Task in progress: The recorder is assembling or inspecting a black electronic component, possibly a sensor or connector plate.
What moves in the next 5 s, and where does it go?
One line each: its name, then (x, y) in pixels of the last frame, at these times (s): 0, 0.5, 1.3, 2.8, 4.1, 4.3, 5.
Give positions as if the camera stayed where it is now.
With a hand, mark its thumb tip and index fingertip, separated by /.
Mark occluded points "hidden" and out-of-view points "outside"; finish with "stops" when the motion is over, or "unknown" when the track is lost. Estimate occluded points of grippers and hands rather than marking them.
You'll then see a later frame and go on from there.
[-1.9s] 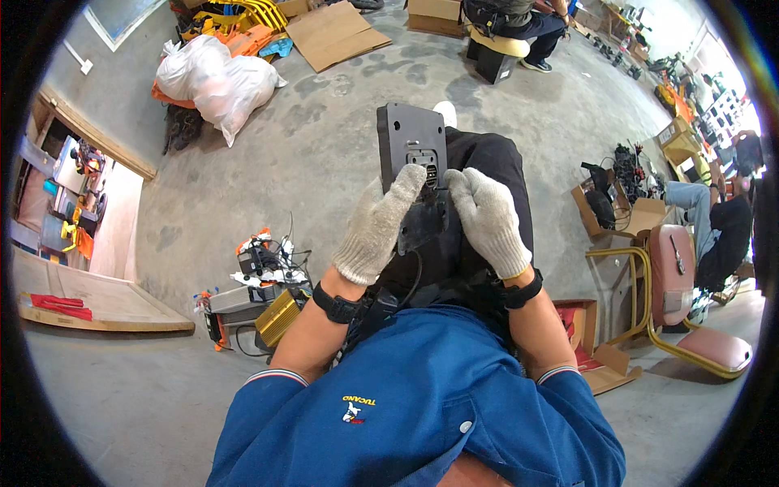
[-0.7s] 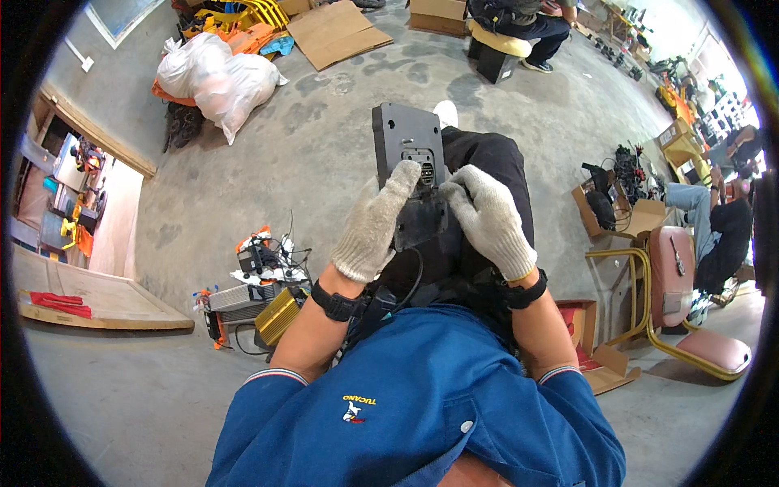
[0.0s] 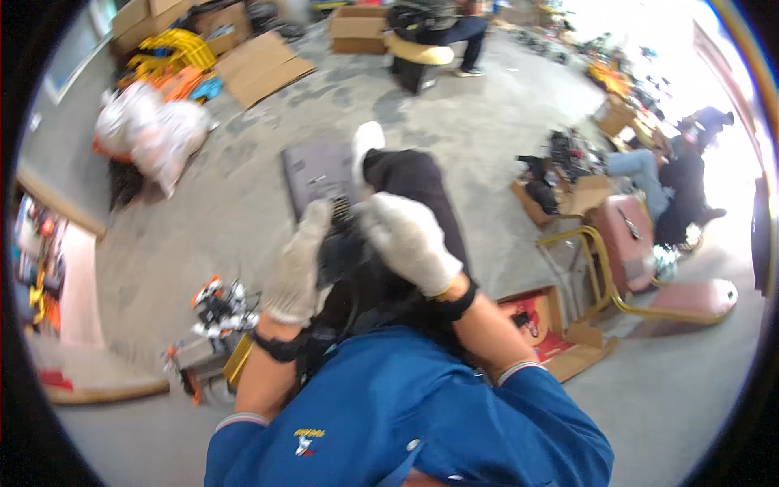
dark grey plate with round connector: (326, 209) (322, 212) (326, 208) (329, 213) (330, 216) (346, 209) (338, 212)
left hand: (318, 209)/(339, 210) (305, 203)/(336, 206) (309, 200)/(342, 204) (312, 205)/(339, 207) (324, 207)/(354, 214) (339, 200)/(358, 208) (331, 203)/(354, 211)
right hand: (358, 216)/(372, 221) (346, 215)/(365, 219) (344, 212)/(363, 218) (353, 215)/(371, 222) (367, 218)/(377, 224) (378, 211)/(389, 214) (374, 215)/(388, 215)

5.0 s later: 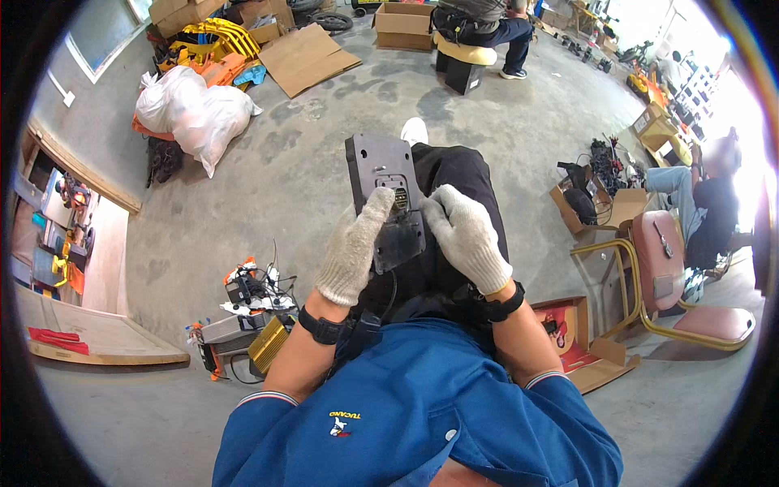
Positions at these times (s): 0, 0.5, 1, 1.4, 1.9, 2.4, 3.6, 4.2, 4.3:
dark grey plate with round connector: (388, 200) (389, 199) (387, 199) (387, 197) (388, 200) (386, 198) (395, 195) (405, 199) (405, 198)
left hand: (383, 190)/(403, 201) (380, 193)/(399, 197) (379, 188)/(402, 198) (380, 190)/(401, 196) (379, 191)/(400, 199) (379, 190)/(399, 195) (396, 188)/(415, 213) (402, 198)/(415, 210) (404, 200)/(417, 210)
right hand: (423, 206)/(436, 208) (420, 205)/(435, 212) (426, 205)/(430, 202) (423, 202)/(438, 213) (418, 216)/(424, 203) (428, 206)/(438, 209) (442, 205)/(441, 198) (435, 212)/(434, 208) (435, 213)/(434, 209)

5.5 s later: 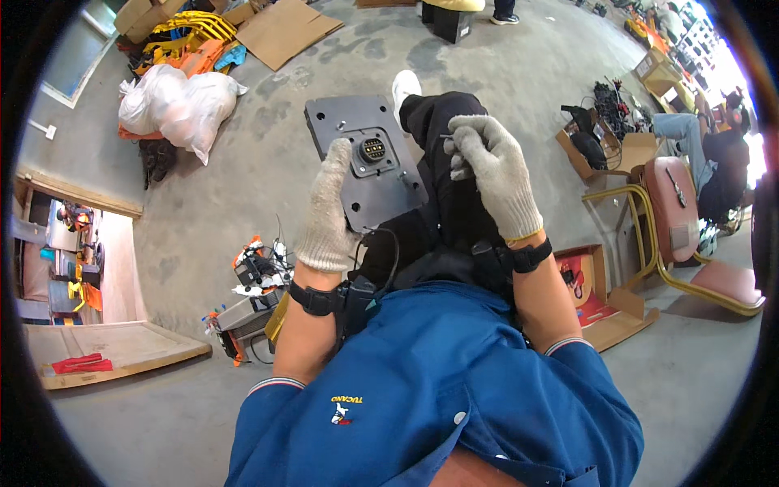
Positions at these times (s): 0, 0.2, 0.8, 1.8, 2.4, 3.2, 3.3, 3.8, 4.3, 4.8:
small metal hex key: (447, 138) (453, 140) (478, 124) (482, 137) (389, 166) (384, 167) (382, 166) (379, 167) hidden hidden
left hand: (341, 142)/(376, 134) (337, 147)/(371, 140) (338, 148)/(363, 141) (329, 143)/(355, 137) (333, 140)/(372, 141) (353, 139)/(386, 146) (351, 139)/(383, 145) (349, 141)/(383, 148) (352, 141)/(386, 149) (354, 141)/(389, 152)
right hand: (462, 132)/(451, 127) (465, 132)/(455, 130) (491, 132)/(480, 121) (502, 139)/(492, 133) (408, 172)/(403, 156) (403, 167)/(412, 166) (398, 168)/(413, 169) (393, 165)/(406, 163) stops

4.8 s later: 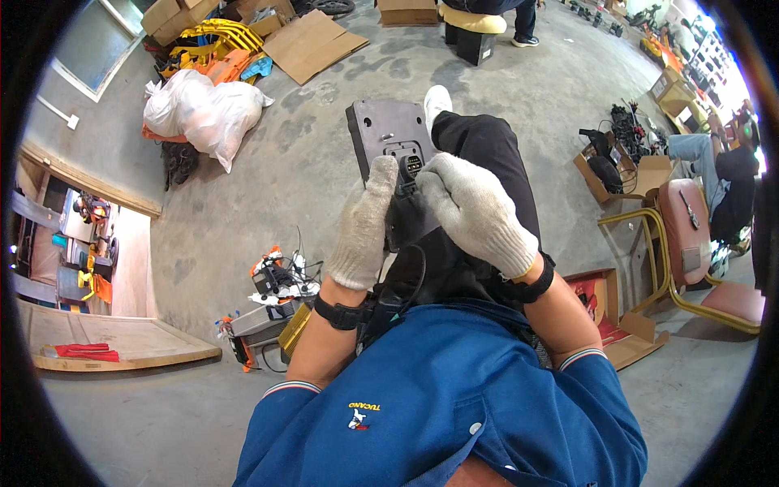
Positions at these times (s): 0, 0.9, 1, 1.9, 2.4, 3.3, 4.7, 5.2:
small metal hex key: hidden (401, 181) (403, 179) (417, 177) (424, 176) (406, 181) stops
left hand: (384, 158)/(416, 170) (367, 152)/(410, 168) (369, 151)/(410, 167) (359, 157)/(396, 158) (379, 153)/(422, 159) (371, 158)/(406, 167) stops
right hand: (417, 184)/(431, 187) (414, 177)/(432, 181) (413, 178)/(433, 184) (403, 173)/(418, 178) (433, 163)/(448, 179) (418, 174)/(431, 178) (417, 175)/(430, 175) (416, 187)/(424, 178)

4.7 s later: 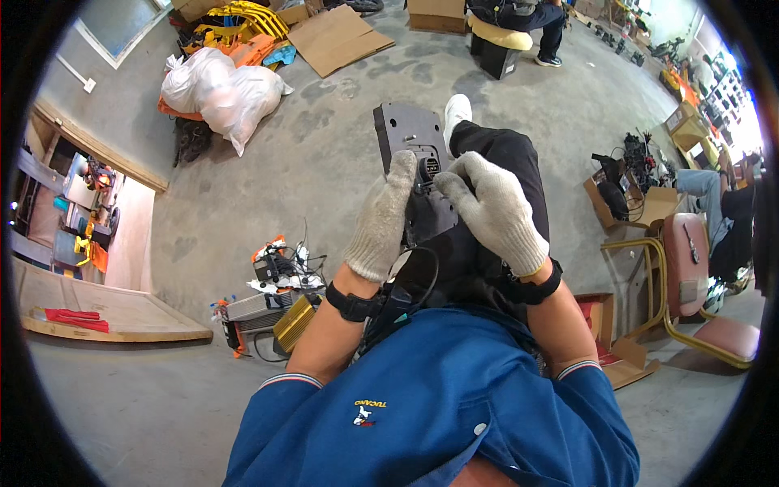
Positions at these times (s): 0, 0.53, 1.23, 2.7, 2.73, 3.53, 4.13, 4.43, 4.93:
right hand: (442, 180)/(454, 182) (440, 191)/(449, 184) (442, 189)/(450, 187) (446, 188)/(453, 181) (445, 189)/(452, 183) (452, 189)/(447, 173) (449, 191)/(448, 178) stops

